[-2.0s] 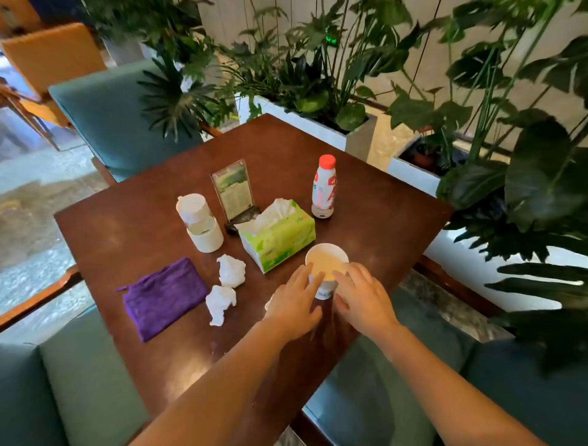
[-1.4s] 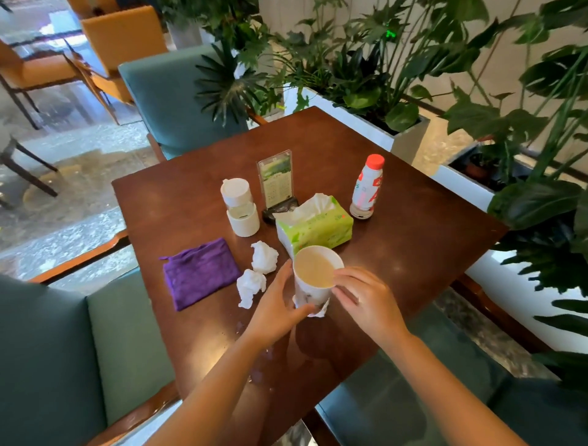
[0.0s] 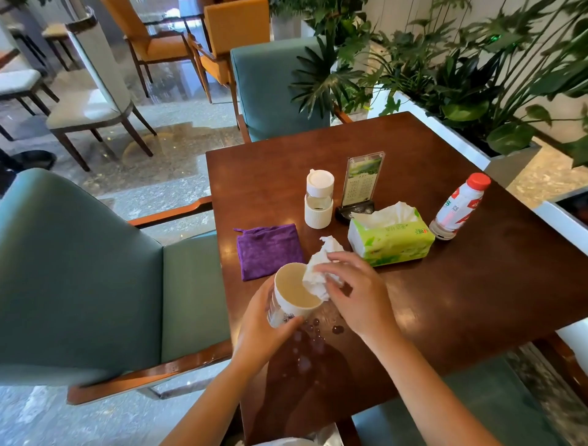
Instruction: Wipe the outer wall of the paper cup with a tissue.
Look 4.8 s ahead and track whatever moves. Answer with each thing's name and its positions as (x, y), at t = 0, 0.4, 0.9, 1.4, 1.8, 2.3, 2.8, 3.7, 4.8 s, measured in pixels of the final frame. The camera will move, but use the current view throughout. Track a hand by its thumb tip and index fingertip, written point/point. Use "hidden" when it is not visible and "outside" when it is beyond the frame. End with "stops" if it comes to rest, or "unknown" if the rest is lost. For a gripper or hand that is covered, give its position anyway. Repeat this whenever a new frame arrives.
white paper cup: (293, 294) (271, 294) (253, 296) (249, 297) (262, 288) (275, 281) (269, 277) (333, 275) (384, 251)
crumpled white tissue: (314, 274) (314, 274) (307, 277) (301, 268) (266, 280) hidden hidden hidden hidden
crumpled white tissue: (332, 246) (332, 246) (332, 246) (332, 246) (332, 246) (332, 246) (325, 260) hidden hidden
left hand: (306, 317)/(284, 276) (288, 315)/(265, 278) (269, 315)/(239, 281) (265, 315)/(238, 283) (281, 304)/(257, 266) (288, 300)/(265, 262) (282, 297)/(256, 260) (343, 296)/(326, 254) (391, 275)/(372, 231)
right hand: (327, 277)/(316, 265) (292, 295)/(281, 288) (308, 298)/(307, 281) (307, 276)/(305, 275) (276, 280)/(270, 278) (319, 257)/(316, 251) (330, 273)/(322, 265) (340, 289)/(332, 269) (467, 205)/(478, 172)

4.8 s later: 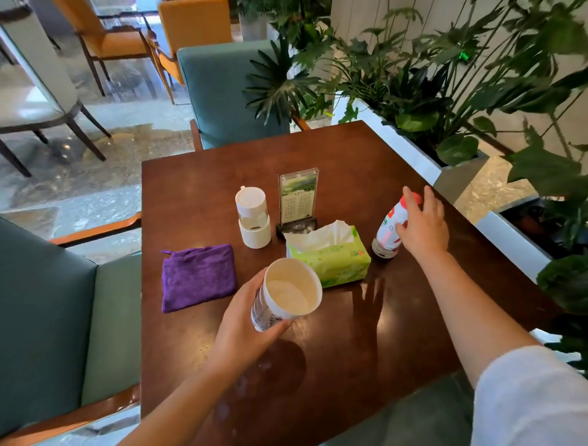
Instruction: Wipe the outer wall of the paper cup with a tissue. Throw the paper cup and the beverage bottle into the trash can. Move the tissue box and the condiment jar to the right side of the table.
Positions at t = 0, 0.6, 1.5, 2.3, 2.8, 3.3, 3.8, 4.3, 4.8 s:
white paper cup: (286, 293) (266, 285) (138, 385) outside outside outside stops
beverage bottle with red cap: (393, 227) (376, 234) outside outside outside outside stops
left hand: (296, 319)/(278, 268) (275, 312)/(252, 267) outside outside outside outside outside outside outside/(183, 419)
right hand: (400, 226)/(409, 191) (383, 232)/(384, 209) outside outside outside outside outside outside outside/(245, 412)

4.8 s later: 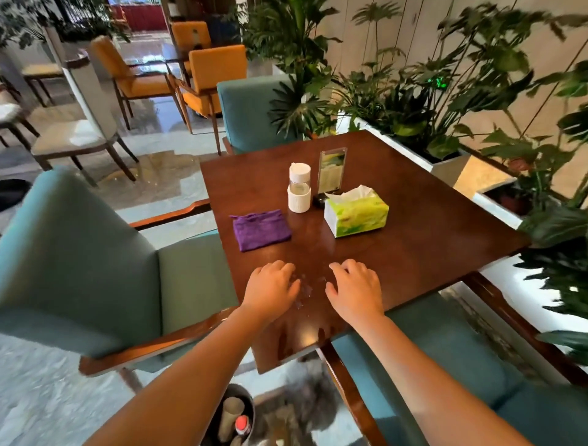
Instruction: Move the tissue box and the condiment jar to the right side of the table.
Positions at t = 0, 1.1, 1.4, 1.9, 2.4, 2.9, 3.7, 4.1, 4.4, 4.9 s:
green tissue box: (356, 212) (356, 212) (356, 212) (352, 209) (355, 206) (386, 178) (393, 173) (398, 167) (402, 162) (402, 162)
left hand: (298, 277)/(293, 269) (327, 221)/(320, 211) (327, 222)/(321, 209) stops
right hand: (327, 278)/(330, 262) (339, 224)/(338, 193) (362, 216)/(339, 192) (360, 221)/(341, 193) (364, 221)/(345, 192) (385, 196)/(388, 166) (396, 200)/(389, 172) (395, 192)/(394, 166) (379, 183)/(388, 165) (342, 158)/(336, 147)

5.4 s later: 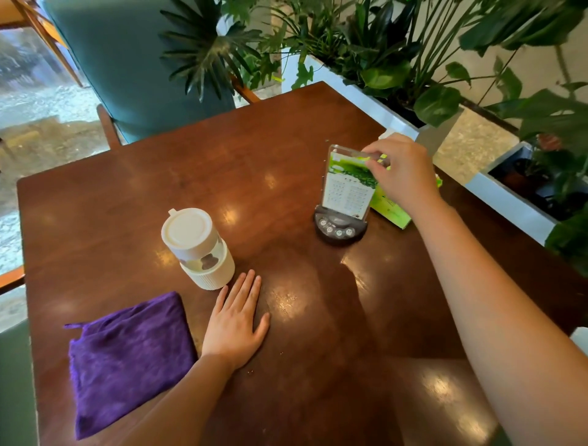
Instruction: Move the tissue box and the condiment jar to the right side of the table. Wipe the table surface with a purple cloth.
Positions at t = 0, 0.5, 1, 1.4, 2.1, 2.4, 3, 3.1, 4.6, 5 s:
acrylic menu stand with black base: (347, 194) (369, 182) stops
white and glass condiment jar: (198, 249) (198, 249) (198, 249) (195, 243) (319, 217) (403, 230) (422, 226) stops
purple cloth: (131, 359) (131, 359) (131, 359) (131, 359) (131, 359) (131, 359) (131, 359) (131, 359) (159, 332) (258, 311)
left hand: (268, 310)/(257, 273) (269, 309)/(258, 272) (270, 309)/(260, 272) (266, 312)/(261, 287) (267, 310)/(257, 274) (267, 310)/(258, 274) (267, 311)/(256, 273) (269, 311)/(257, 273) (145, 352)/(151, 341) (242, 317)/(254, 296)
right hand: (370, 158)/(362, 152) (400, 151)/(396, 130) (360, 184)/(372, 136) (181, 285)/(179, 210) (313, 227)/(338, 189) (394, 234)/(421, 201) (412, 228)/(445, 196) (417, 229)/(448, 195) (180, 325)/(179, 321) (275, 300)/(275, 302)

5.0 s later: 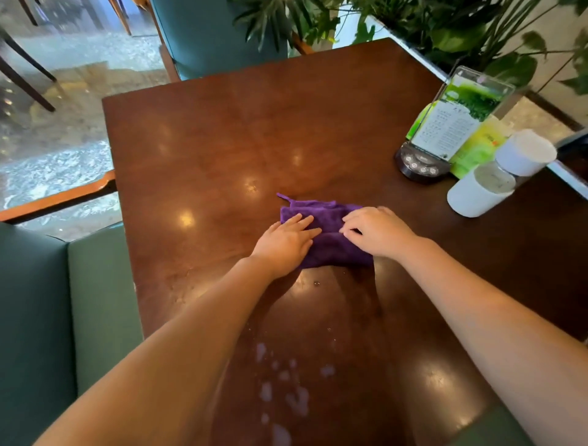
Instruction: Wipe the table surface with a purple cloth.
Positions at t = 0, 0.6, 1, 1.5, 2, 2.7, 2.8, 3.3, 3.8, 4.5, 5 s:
purple cloth: (326, 235) (317, 277) (312, 312) (311, 301) outside (327, 316) (351, 316) outside outside outside outside
left hand: (311, 236)/(320, 222) (299, 293)/(311, 262) (218, 289)/(216, 255) (208, 297)/(203, 265) (209, 306)/(204, 273) (202, 319)/(200, 287) (203, 319)/(201, 287) (203, 321)/(200, 288) (203, 321)/(200, 288) (204, 322)/(200, 289) outside/(198, 406)
right hand: (344, 225)/(340, 230) (318, 285)/(315, 253) (303, 314)/(294, 270) (278, 304)/(282, 267) outside (309, 319)/(298, 288) (328, 314)/(320, 283) outside/(226, 439) outside outside outside

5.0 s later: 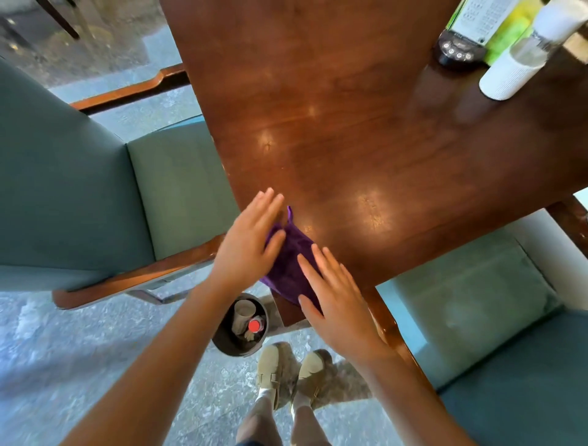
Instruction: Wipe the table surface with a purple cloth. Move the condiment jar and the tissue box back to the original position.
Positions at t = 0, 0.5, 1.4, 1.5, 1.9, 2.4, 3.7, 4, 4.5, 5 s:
purple cloth: (291, 264) (296, 272) (288, 221) (289, 203) (300, 141) (255, 115) (244, 106) stops
left hand: (282, 228)/(279, 196) (283, 301)/(293, 267) (260, 216)/(267, 203) (265, 188)/(273, 175) (281, 104)/(285, 94) (230, 83)/(235, 77) (283, 49)/(271, 46) (380, 43)/(367, 38) (452, 100)/(437, 81) (447, 127)/(436, 96)
right hand: (298, 292)/(299, 252) (304, 322)/(299, 287) (299, 226)/(293, 207) (308, 195)/(302, 175) (331, 101)/(316, 92) (277, 59)/(265, 58) (315, 45)/(313, 40) (431, 39)/(428, 33) (547, 34)/outside (535, 33)/(551, 2)

